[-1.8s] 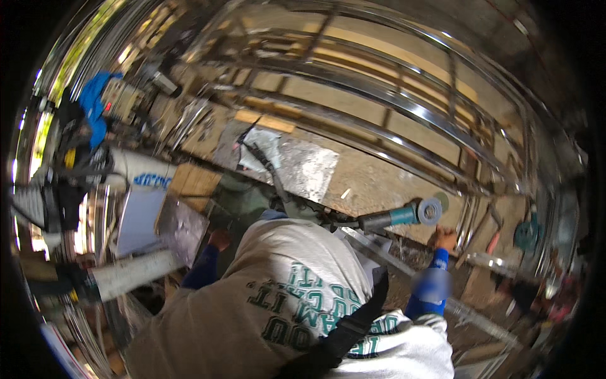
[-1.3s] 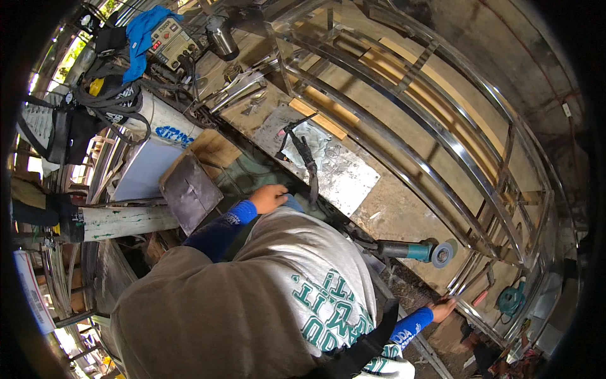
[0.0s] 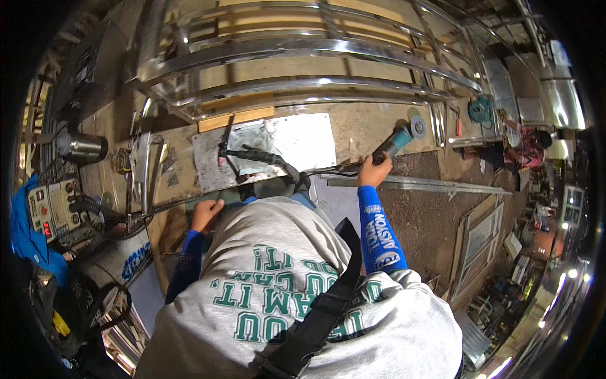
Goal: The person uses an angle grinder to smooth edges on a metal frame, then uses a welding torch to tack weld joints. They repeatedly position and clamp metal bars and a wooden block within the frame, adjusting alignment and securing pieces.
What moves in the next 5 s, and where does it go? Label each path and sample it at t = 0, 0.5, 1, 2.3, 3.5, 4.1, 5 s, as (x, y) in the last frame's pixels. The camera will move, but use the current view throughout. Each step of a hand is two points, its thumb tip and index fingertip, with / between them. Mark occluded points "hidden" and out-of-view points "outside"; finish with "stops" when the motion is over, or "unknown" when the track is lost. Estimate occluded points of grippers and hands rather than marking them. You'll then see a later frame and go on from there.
teal angle grinder: (398, 140) (393, 142) (395, 142) (152, 172) (152, 172) (150, 177) (215, 140)
black welding torch: (248, 154) (248, 154) (248, 154) (249, 154) (436, 136) (423, 132) (432, 134)
left hand: (223, 202)/(218, 209) (259, 213)/(252, 212) (296, 218)/(289, 213) (168, 194)/(158, 188) (161, 194)/(139, 200) (169, 203)/(143, 204) (258, 94)/(243, 61)
right hand: (370, 155)/(383, 155) (372, 151)/(378, 160) (380, 161)/(380, 158) (279, 160)/(281, 150) (422, 140)/(426, 145) (409, 144)/(419, 150) (390, 124)/(395, 119)

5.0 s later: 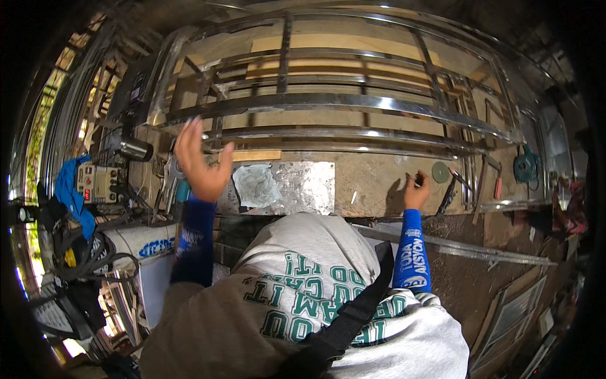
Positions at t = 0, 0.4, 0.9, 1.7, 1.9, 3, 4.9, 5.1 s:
black welding torch: (449, 193) (449, 193) (449, 193) (449, 193) (449, 193) (449, 193) (452, 209) (431, 224)
stainless steel tube frame: (341, 95) (343, 95) (339, 72) (349, 67) (359, 72) (346, 67) hidden hidden
small wooden board: (254, 154) (254, 154) (254, 154) (248, 143) (238, 144) (478, 153) stops
left hand: (228, 144)/(205, 120) (269, 113)/(245, 104) (267, 39)/(243, 37) outside/(268, 2) outside outside unknown
right hand: (412, 176)/(420, 171) (386, 143)/(382, 144) (392, 131)/(386, 135) (263, 154)/(278, 155) (256, 151)/(268, 151) (348, 177)/(347, 168) (438, 212)/(444, 217) (428, 218)/(422, 220)

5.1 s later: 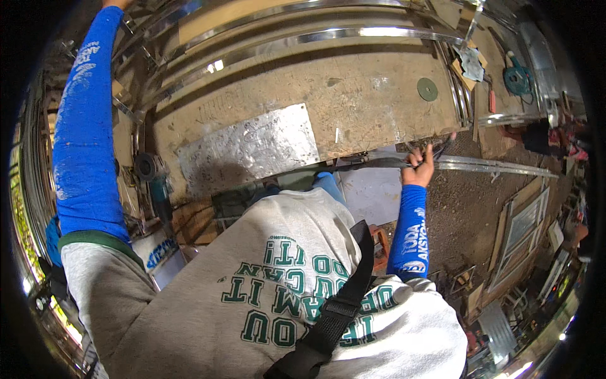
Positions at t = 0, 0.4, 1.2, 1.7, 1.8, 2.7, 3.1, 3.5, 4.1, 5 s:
black welding torch: (434, 152) (396, 76) (412, 68) (414, 48) (433, 59) (486, 160) (477, 143) (485, 142) (339, 70) (350, 55)
stainless steel tube frame: hidden (293, 1) (302, 9) (321, 3) (320, 3) (329, 86) (300, 79) (220, 99) (253, 84) (294, 57)
right hand: (427, 144)/(422, 147) (384, 70)/(373, 63) (395, 71)/(380, 63) (387, 42)/(384, 44) (401, 51)/(399, 52) (452, 153)/(455, 153) (453, 140)/(451, 133) (456, 139)/(455, 137) (355, 85)/(358, 93) (366, 76)/(366, 83)

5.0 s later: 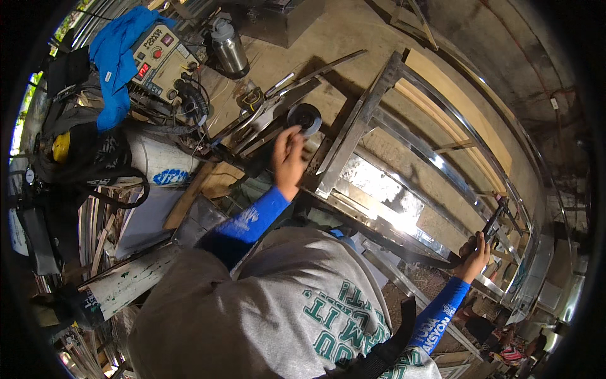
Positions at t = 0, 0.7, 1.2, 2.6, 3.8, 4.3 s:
teal angle grinder: (297, 126) (291, 133) (319, 130) (331, 131) stops
black welding torch: (492, 223) (485, 214) (495, 219) (486, 219) (464, 208) (461, 208)
stainless steel tube frame: (431, 166) (431, 166) (431, 166) (431, 166) (431, 166) (434, 178)
left hand: (299, 138)/(300, 130) (284, 159)/(269, 142) (318, 154)/(303, 143) (256, 144)/(259, 142) (239, 208)/(239, 200) (229, 161)/(226, 150)
right hand: (483, 232)/(478, 234) (479, 224)/(475, 226) (483, 233)/(479, 230) (475, 233)/(474, 233) (483, 243)/(482, 236) (446, 243)/(450, 247)

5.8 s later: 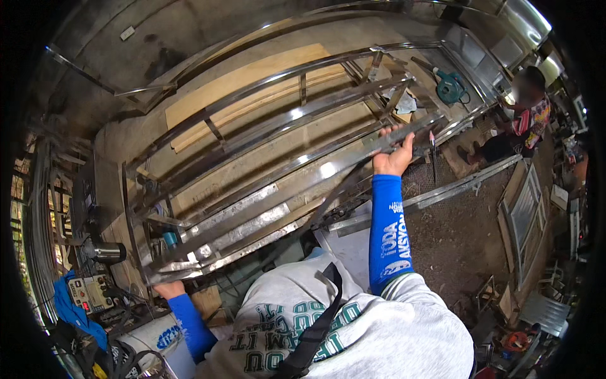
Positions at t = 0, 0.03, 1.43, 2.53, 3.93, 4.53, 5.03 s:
black welding torch: (417, 140) (423, 138) (427, 129) (392, 65) (416, 134) (439, 154) (362, 188)
stainless steel tube frame: (284, 156) (289, 152) (281, 167) (264, 145) (269, 149) (266, 155) (278, 149)
left hand: (150, 264)/(157, 253) (148, 261)/(156, 250) (98, 236)/(103, 228) (100, 191)/(106, 188) (124, 251)/(127, 242) (118, 258)/(122, 252) (130, 260)/(136, 251)
right hand: (418, 137)/(406, 128) (419, 132)/(408, 123) (430, 108)/(416, 91) (373, 49)/(358, 49) (426, 127)/(414, 119) (430, 148)/(423, 134) (349, 196)/(350, 201)

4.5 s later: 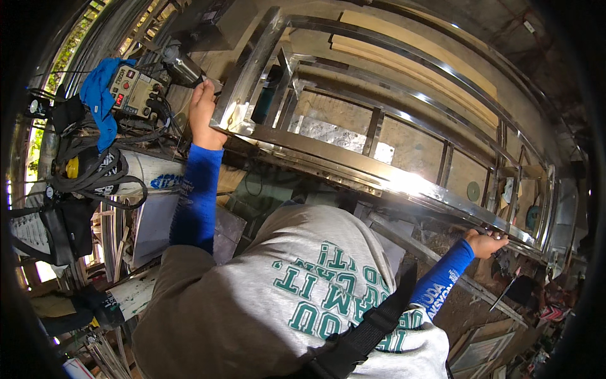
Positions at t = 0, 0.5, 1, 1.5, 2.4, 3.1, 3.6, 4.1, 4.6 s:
black welding torch: (511, 251) (460, 222) (457, 187) (442, 191) stops
stainless steel tube frame: (398, 123) (408, 125) (426, 146) (415, 150) (404, 127) (404, 127) (404, 127) (404, 127) (417, 114)
small wooden board: hidden hidden (509, 196) (509, 196) (497, 200) (512, 274) (464, 284) (405, 220) (346, 123)
left hand: (207, 82)/(215, 81) (215, 94)/(229, 91) (214, 96)/(220, 89) (190, 104)/(193, 97) (172, 200)/(177, 198) (223, 186)/(226, 186) (283, 196)/(284, 198) (256, 199)/(255, 196) (246, 117)/(255, 114)
right hand: (507, 241)/(510, 227) (442, 217)/(438, 221) (453, 191)/(463, 195) (483, 264)/(483, 261) (500, 204)/(496, 204) (489, 282)/(493, 287) (467, 293)/(462, 284) (456, 222)/(447, 215) (401, 116)/(391, 115)

